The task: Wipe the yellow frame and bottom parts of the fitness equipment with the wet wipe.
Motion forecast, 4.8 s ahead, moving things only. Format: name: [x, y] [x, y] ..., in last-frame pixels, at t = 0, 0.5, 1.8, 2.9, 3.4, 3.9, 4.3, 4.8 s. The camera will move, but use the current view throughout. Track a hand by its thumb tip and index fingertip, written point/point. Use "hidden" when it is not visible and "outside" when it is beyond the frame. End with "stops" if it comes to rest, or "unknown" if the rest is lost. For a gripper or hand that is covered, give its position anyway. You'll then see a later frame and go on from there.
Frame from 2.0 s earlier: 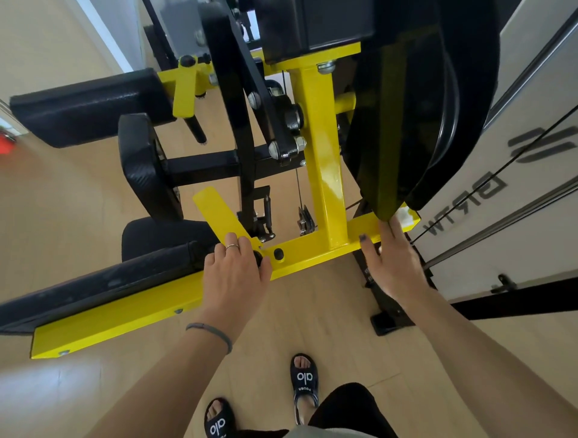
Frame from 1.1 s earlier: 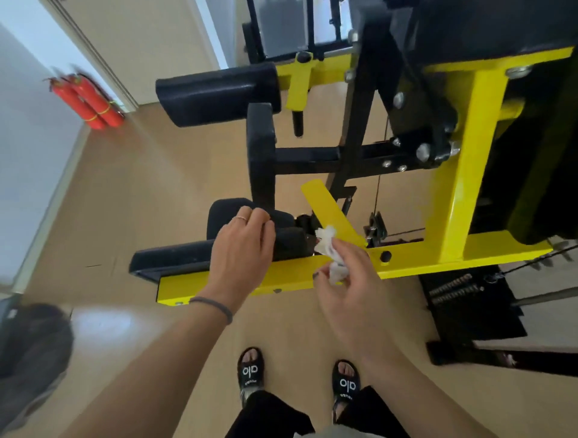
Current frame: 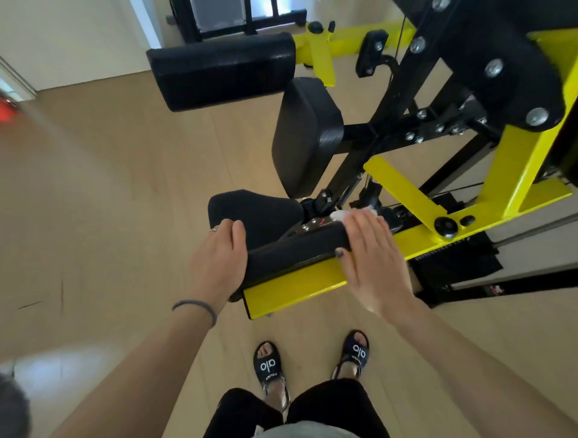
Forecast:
white wet wipe: [348, 215] [317, 221] [257, 248] [325, 221] [378, 202] [340, 215] [309, 225] [268, 238]
left hand: [237, 222]/[239, 242] [235, 222]/[240, 245] [227, 223]/[241, 242] [244, 233]/[251, 244] [259, 232]/[254, 246] [261, 234]/[259, 253] [261, 212]/[269, 225] [271, 226]/[269, 239]
right hand: [339, 247]/[351, 219] [323, 248]/[326, 220] [245, 285]/[250, 255] [297, 242]/[318, 221] [372, 212]/[387, 200] [388, 198]/[386, 199] [270, 222]/[275, 240] [278, 229]/[278, 227]

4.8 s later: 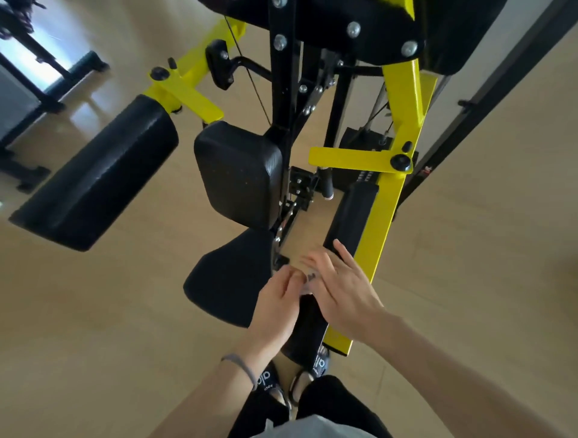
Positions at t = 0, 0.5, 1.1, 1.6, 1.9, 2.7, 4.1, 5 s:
white wet wipe: [307, 284] [318, 256] [317, 257] [327, 224] [360, 179] [295, 288] [306, 298] [310, 265]
left hand: [298, 272]/[307, 284] [316, 246]/[319, 249] [314, 257]/[323, 270] [322, 233]/[332, 241] [349, 180]/[368, 185] [291, 299]/[306, 303] [302, 325]/[319, 308] [310, 273]/[315, 279]
right hand: [315, 271]/[302, 267] [355, 211]/[364, 194] [352, 209]/[362, 194] [352, 209]/[360, 194] [355, 208]/[361, 194] [353, 211]/[362, 197] [332, 272]/[345, 247] [352, 222]/[361, 200]

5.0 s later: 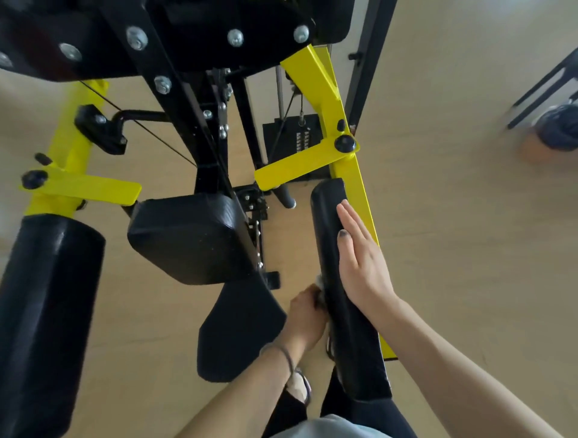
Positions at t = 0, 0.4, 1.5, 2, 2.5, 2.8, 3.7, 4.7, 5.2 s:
white wet wipe: [320, 285] [310, 197] [289, 170] [304, 155] [328, 132] [289, 168] [262, 168] [280, 191] [273, 182]
left hand: [324, 294]/[332, 296] [316, 208]/[327, 199] [267, 190]/[283, 170] [306, 174]/[308, 162] [335, 143]/[333, 141] [285, 170]/[278, 174] [256, 171]/[255, 174] [270, 188]/[264, 183] [286, 175]/[275, 166]
right hand: [343, 230]/[338, 203] [336, 181]/[338, 160] [342, 133]/[337, 125] [341, 135]/[338, 126] [343, 134]/[340, 125] [340, 131]/[339, 123] stops

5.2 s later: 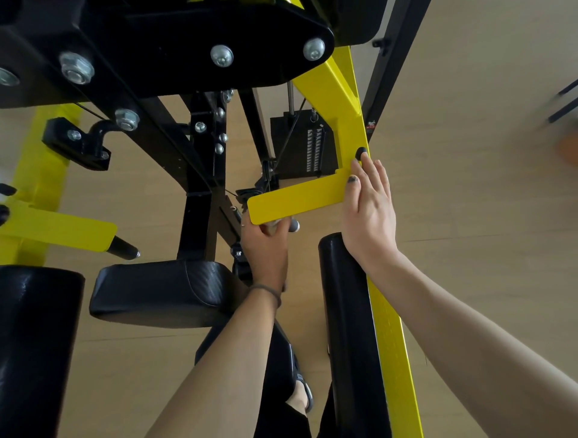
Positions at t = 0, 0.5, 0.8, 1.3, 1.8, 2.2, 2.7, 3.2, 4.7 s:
white wet wipe: [274, 224] [291, 221] [301, 237] [294, 238] [176, 277] [172, 286] [164, 294] [107, 325] [178, 325]
left hand: [290, 214]/[276, 205] [296, 214]/[298, 223] [309, 235]/[308, 241] [308, 243]/[310, 255] [155, 278]/[157, 276] [164, 297]/[165, 296] [169, 323]/[169, 307] [108, 325]/[120, 331] [182, 325]/[186, 330]
right hand: [357, 176]/[357, 158] [356, 175]/[356, 156] [354, 174]/[357, 155] [342, 179]/[354, 156] [229, 241]/[234, 203] [187, 283]/[187, 252] [181, 287]/[190, 251] [183, 284]/[193, 248] [196, 278]/[193, 249]

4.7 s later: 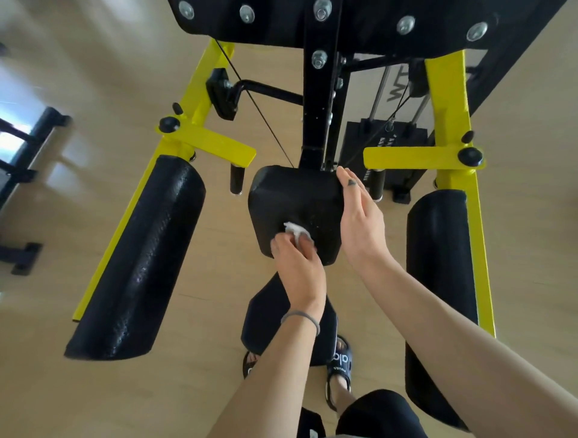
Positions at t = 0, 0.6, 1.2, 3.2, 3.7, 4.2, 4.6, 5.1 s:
white wet wipe: [297, 232] [323, 248] [339, 250] [271, 252] [266, 256] [314, 257] [337, 252] [315, 259]
left hand: [301, 232]/[301, 238] [325, 248]/[329, 249] [337, 253]/[339, 250] [288, 252]/[284, 250] [288, 250]/[286, 249] [309, 265]/[311, 257] [335, 257]/[338, 252] unknown
right hand: [351, 178]/[341, 163] [357, 177]/[342, 165] [367, 176]/[342, 169] [345, 194]/[345, 171] [350, 192]/[345, 170] [358, 192]/[347, 172] stops

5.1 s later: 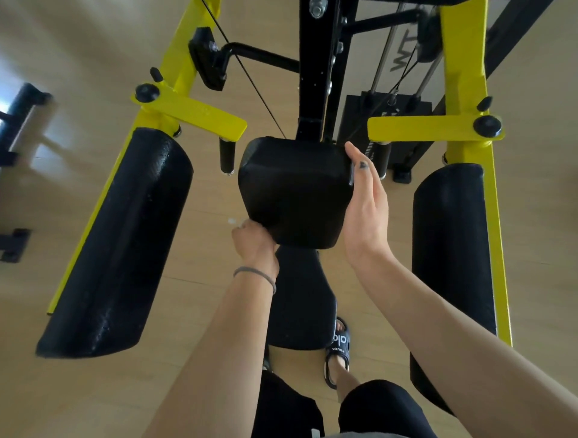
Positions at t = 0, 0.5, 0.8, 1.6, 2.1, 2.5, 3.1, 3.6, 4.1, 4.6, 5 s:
white wet wipe: [314, 242] [295, 249] [324, 248] [112, 229] [62, 249] [73, 245] [86, 226] [79, 200] [92, 176] [138, 126] [141, 234]
right hand: [362, 165]/[349, 143] [354, 171]/[350, 144] [358, 170]/[355, 144] [136, 235]/[119, 218] [47, 285]/[57, 250] [64, 276]/[83, 246] [77, 269]/[93, 234] [62, 233]/[89, 203] [71, 207]/[104, 184] [131, 146]/[145, 136] [142, 231]/[147, 223]

